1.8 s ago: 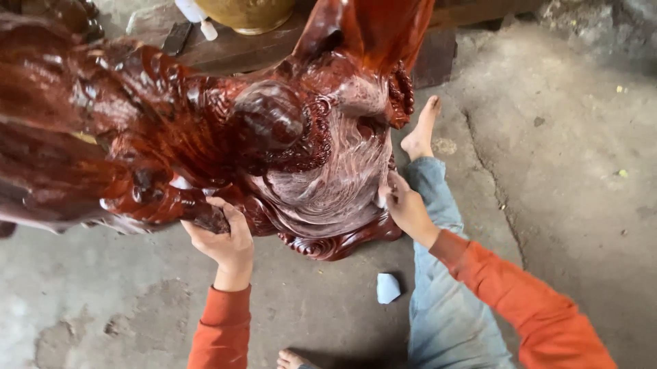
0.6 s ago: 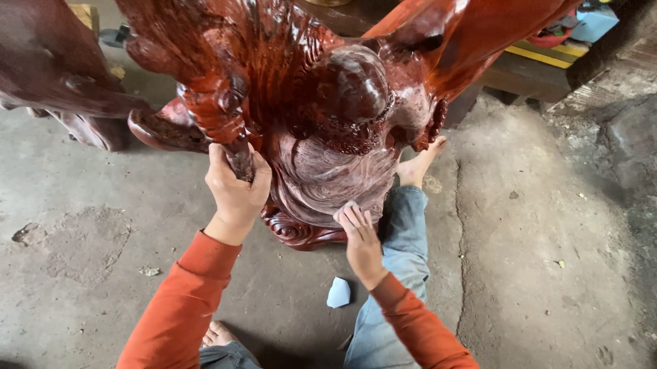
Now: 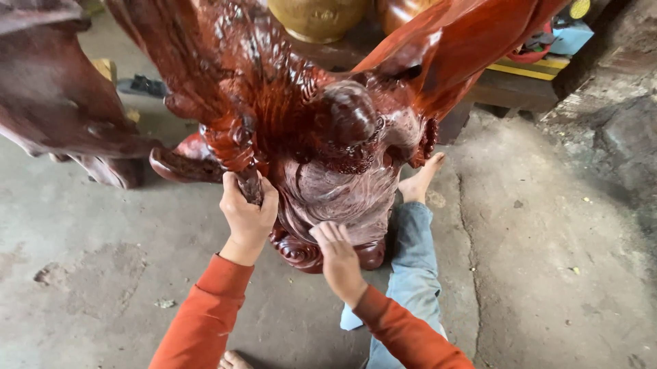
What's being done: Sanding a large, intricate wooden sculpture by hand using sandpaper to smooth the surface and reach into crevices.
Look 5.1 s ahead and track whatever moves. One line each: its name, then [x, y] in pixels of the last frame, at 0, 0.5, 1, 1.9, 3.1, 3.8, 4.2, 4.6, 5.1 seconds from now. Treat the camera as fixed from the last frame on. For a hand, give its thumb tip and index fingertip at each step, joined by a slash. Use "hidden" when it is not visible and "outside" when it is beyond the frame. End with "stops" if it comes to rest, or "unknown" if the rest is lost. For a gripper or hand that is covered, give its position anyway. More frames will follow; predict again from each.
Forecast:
small piece of sandpaper: [324, 228] [341, 226] [356, 231] [349, 232] [337, 237] [333, 233] [367, 232] [378, 223] [373, 206]
left hand: [265, 177]/[255, 180] [264, 176]/[255, 176] [268, 185]/[255, 169] [269, 181]/[255, 166] [273, 189]/[259, 168] [271, 184]/[259, 169] [274, 177]/[264, 175] [276, 176]/[264, 173] [276, 177]/[263, 169]
right hand: [326, 241]/[312, 226] [342, 237]/[329, 224] [356, 237]/[344, 230] [354, 249]/[336, 237] [326, 239]/[335, 235] [321, 234]/[330, 236] [352, 231]/[359, 230] [362, 223]/[370, 226] [363, 197]/[371, 204]

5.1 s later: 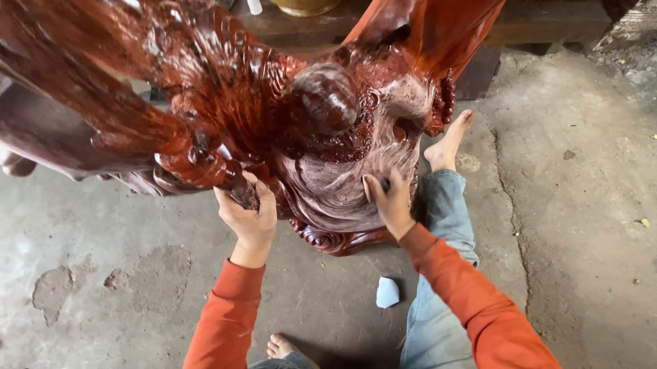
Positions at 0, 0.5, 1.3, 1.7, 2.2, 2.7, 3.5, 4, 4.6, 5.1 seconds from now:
small piece of sandpaper: [378, 183] [373, 198] [381, 168] [370, 188] [362, 208] [354, 199] [343, 209] [346, 206] [359, 197] [388, 174]
right hand: [365, 176]/[376, 182] [365, 188]/[366, 201] [372, 161]/[380, 169] [360, 179]/[365, 190] [351, 204]/[358, 213] [355, 193]/[342, 197] [349, 207]/[338, 202] [349, 205]/[346, 202] [357, 198]/[361, 197] [386, 174]/[383, 174]

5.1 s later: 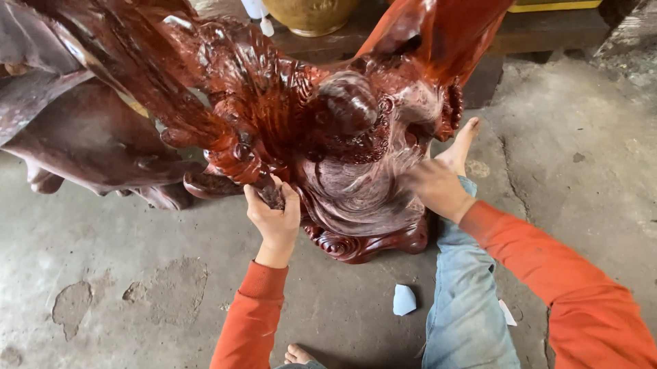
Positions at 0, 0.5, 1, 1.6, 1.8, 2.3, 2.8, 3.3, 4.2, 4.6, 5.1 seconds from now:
small piece of sandpaper: [409, 180] [404, 186] [408, 172] [403, 168] [405, 187] [418, 206] [407, 190] [401, 185] [429, 157] [426, 160] [415, 190]
left hand: [285, 182]/[275, 183] [280, 185]/[267, 179] [286, 187]/[267, 178] [284, 185]/[263, 175] [287, 187]/[268, 178] [288, 186]/[267, 176] [287, 183]/[264, 173] [280, 191]/[264, 176] [287, 184]/[271, 170] [286, 188]/[271, 176] [288, 182]/[267, 174]
right hand: [407, 181]/[404, 181] [391, 185]/[401, 191] [397, 172]/[400, 172] [394, 171]/[396, 172] [398, 190]/[401, 190] [406, 205]/[407, 212] [489, 130]/[496, 130] [496, 118]/[496, 132] [422, 164]/[425, 164] [417, 162]/[422, 163] [402, 189]/[407, 191]

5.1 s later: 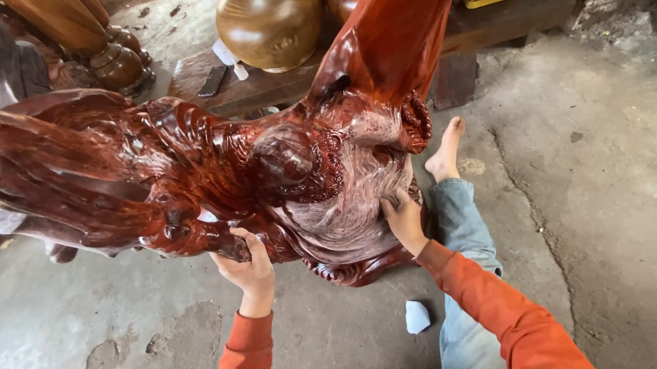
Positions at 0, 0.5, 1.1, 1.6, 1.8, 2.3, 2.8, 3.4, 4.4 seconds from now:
small piece of sandpaper: [391, 199] [396, 200] [392, 189] [381, 196] [378, 220] [353, 224] [348, 209] [366, 202] [347, 216]
left hand: [249, 228]/[226, 226] [249, 232]/[227, 231] [251, 230]/[232, 229] [250, 228]/[231, 227] [245, 227]/[237, 230] [234, 231]/[220, 228] [226, 237]/[214, 238] [234, 226]/[215, 216] [235, 234]/[218, 226]
right hand: [378, 201]/[384, 201] [394, 167]/[409, 162] [438, 121]/[455, 115] [402, 146]/[415, 139] [375, 177]/[381, 173] [343, 221]/[351, 228] [337, 206]/[340, 214] [361, 208]/[359, 204] [339, 220]/[343, 217]

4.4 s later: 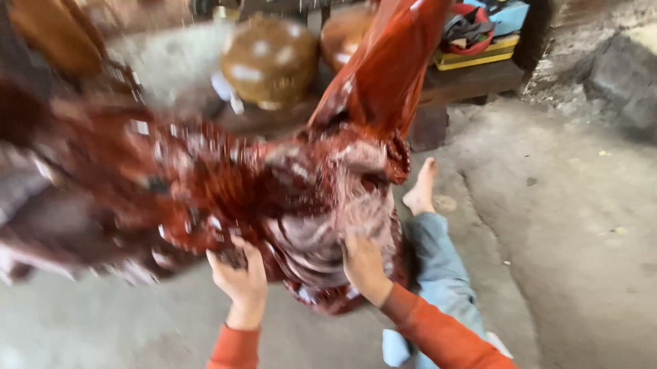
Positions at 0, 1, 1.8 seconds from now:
small piece of sandpaper: [350, 242] [351, 259] [354, 247]
left hand: [245, 247]/[230, 237] [252, 244]/[235, 240] [252, 249]/[243, 250]
right hand: [342, 244]/[345, 242] [343, 257]/[349, 266] [343, 250]/[348, 250]

